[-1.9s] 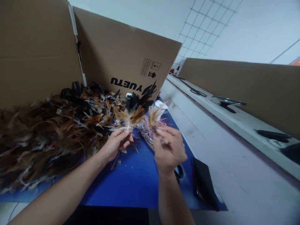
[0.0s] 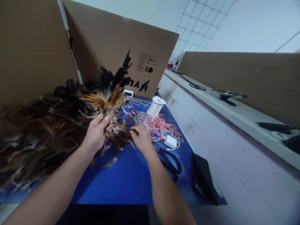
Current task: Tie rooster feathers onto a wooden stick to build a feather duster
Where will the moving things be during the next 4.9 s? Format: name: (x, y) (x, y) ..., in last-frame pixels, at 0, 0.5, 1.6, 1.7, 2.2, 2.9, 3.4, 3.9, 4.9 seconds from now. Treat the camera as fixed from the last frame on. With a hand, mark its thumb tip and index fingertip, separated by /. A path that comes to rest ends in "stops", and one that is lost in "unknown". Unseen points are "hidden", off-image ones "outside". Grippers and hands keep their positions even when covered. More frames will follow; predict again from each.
feather duster on wooden stick: (108, 103) (108, 103) (122, 110) (125, 112) (135, 118) (136, 119) (135, 119) (124, 111) (110, 104)
small brown feather: (131, 142) (131, 141) (139, 126) (137, 127) hidden hidden hidden hidden hidden
left hand: (113, 118)/(110, 122) (112, 117)/(109, 122) (121, 125)/(119, 128) (122, 126)/(121, 129) (128, 133)/(127, 136) (130, 135)/(129, 142) (131, 136)/(125, 142) (123, 125)/(121, 133) (114, 118)/(116, 119)
right hand: (132, 131)/(129, 129) (131, 132)/(129, 133) (140, 127)/(136, 125) (139, 127)/(134, 126) (135, 133)/(128, 133) (136, 134)/(130, 136) (134, 134)/(131, 129) (136, 127)/(134, 129) (128, 135)/(128, 137)

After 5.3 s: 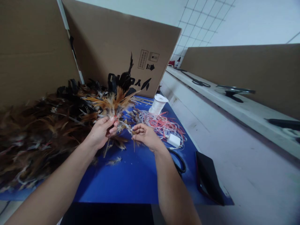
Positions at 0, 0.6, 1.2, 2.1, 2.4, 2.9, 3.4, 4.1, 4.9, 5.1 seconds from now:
feather duster on wooden stick: (114, 104) (119, 108) (124, 112) (128, 114) (127, 112) (128, 112) (133, 114) (135, 116) stops
small brown feather: (133, 136) (135, 134) (137, 132) (135, 129) hidden hidden hidden hidden hidden hidden
left hand: (118, 119)/(117, 121) (122, 121)/(120, 127) (125, 124)/(123, 131) (125, 127)/(120, 134) (126, 125)/(121, 131) (127, 127)/(122, 134) (129, 129)/(130, 131) (130, 131)/(131, 134) stops
right hand: (132, 137)/(134, 130) (134, 133)/(134, 133) (135, 133)/(135, 131) (129, 131)/(134, 126) (131, 137)/(132, 133) (127, 131)/(129, 130) (136, 126)/(138, 126) (132, 129)/(134, 132) (131, 130)/(133, 130) (130, 131)/(133, 128)

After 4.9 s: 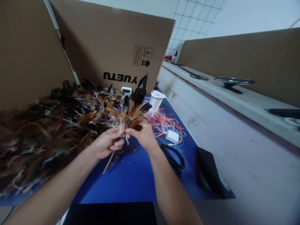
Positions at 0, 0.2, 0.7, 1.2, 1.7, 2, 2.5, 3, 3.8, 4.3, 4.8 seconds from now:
feather duster on wooden stick: (128, 116) (128, 115) (120, 109) (103, 99) (114, 106) (119, 108) (126, 113) (129, 115) (130, 115) (129, 117) (127, 115)
slim dark brown feather: (131, 150) (131, 150) (131, 150) (125, 151) (132, 137) (135, 129) (135, 129) (137, 129) (136, 129) (136, 128) hidden
left hand: (125, 131)/(127, 135) (125, 132)/(126, 135) (119, 125)/(116, 130) (106, 117)/(106, 117) (115, 123)/(112, 127) (118, 126)/(116, 129) (122, 130)/(120, 133) (123, 131)/(121, 135) (125, 131)/(124, 134) stops
right hand: (126, 129)/(128, 129) (125, 130)/(128, 127) (136, 122)/(138, 122) (128, 155)/(128, 152) (132, 140)/(128, 139) (135, 129)/(133, 128) (134, 131)/(132, 130) (135, 131)/(133, 129) (131, 130)/(130, 128) (131, 130)/(130, 129) (131, 129)/(133, 121)

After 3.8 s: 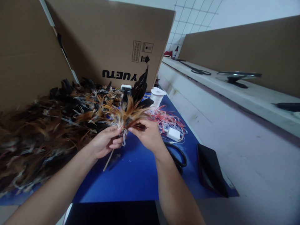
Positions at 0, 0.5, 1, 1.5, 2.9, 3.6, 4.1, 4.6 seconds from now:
feather duster on wooden stick: (128, 113) (128, 115) (125, 113) (119, 110) (128, 113) (128, 113) (129, 112) (126, 112)
left hand: (123, 129)/(123, 132) (125, 130)/(126, 134) (125, 129)/(124, 132) (122, 125)/(120, 130) (120, 130)/(124, 131) (119, 130)/(124, 122) (118, 125)/(122, 121) (116, 120)/(120, 122)
right hand: (130, 129)/(129, 127) (130, 129)/(128, 127) (130, 127)/(132, 120) (123, 126)/(124, 128) (122, 125)/(123, 133) (119, 127)/(121, 130) stops

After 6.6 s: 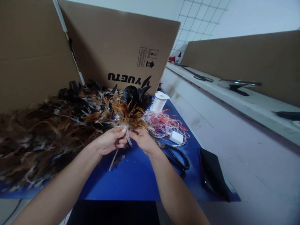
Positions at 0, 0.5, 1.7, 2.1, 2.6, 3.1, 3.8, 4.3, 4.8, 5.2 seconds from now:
feather duster on wooden stick: (130, 115) (130, 114) (116, 106) (119, 108) (128, 114) (131, 116) (131, 116) (129, 115) (125, 113) (124, 115)
small brown feather: hidden hidden (129, 138) (136, 133) (134, 127) hidden hidden hidden hidden hidden
left hand: (129, 130)/(128, 136) (129, 129)/(126, 135) (119, 121)/(114, 127) (121, 122)/(118, 129) (126, 128)/(123, 133) (130, 130)/(125, 135) (131, 132)/(127, 136) (131, 130)/(124, 135) (129, 127)/(122, 133) (130, 127)/(124, 133)
right hand: (127, 131)/(124, 135) (127, 130)/(123, 130) (133, 137)/(131, 135) (136, 134)/(134, 135) (134, 131)/(129, 128) (132, 131)/(129, 130) (133, 130)/(128, 129) (138, 124)/(139, 119) (137, 126)/(135, 127) (130, 130)/(129, 130)

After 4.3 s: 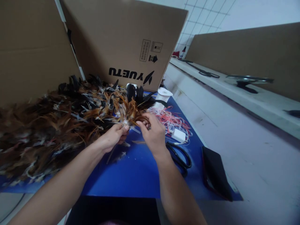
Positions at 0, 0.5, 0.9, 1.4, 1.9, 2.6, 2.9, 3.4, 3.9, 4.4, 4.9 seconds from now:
feather duster on wooden stick: (131, 111) (127, 109) (125, 111) (108, 97) (82, 79) (104, 93) (108, 94) (107, 96) (111, 98) (115, 101) (123, 106)
brown feather tuft with pale base: hidden hidden hidden hidden hidden hidden (123, 148) (119, 150) (133, 132) (140, 124) (130, 115)
loose clump of dark feathers: hidden hidden hidden hidden (91, 148) (110, 151) stops
left hand: (132, 127)/(125, 132) (130, 123)/(123, 129) (131, 124)/(125, 130) (116, 112)/(110, 120) (97, 101)/(93, 110) (110, 110)/(104, 117) (113, 112)/(107, 118) (114, 112)/(107, 119) (116, 114)/(110, 121) (120, 116)/(113, 124) (125, 123)/(122, 130)
right hand: (140, 121)/(140, 116) (139, 123)/(137, 123) (132, 126)/(130, 127) (131, 136)/(129, 135) (102, 152)/(96, 147) (134, 134)/(127, 134) (126, 144)/(128, 146) (122, 154)/(124, 155) (129, 141)/(131, 137) (134, 131)/(137, 136) (119, 119)/(120, 123)

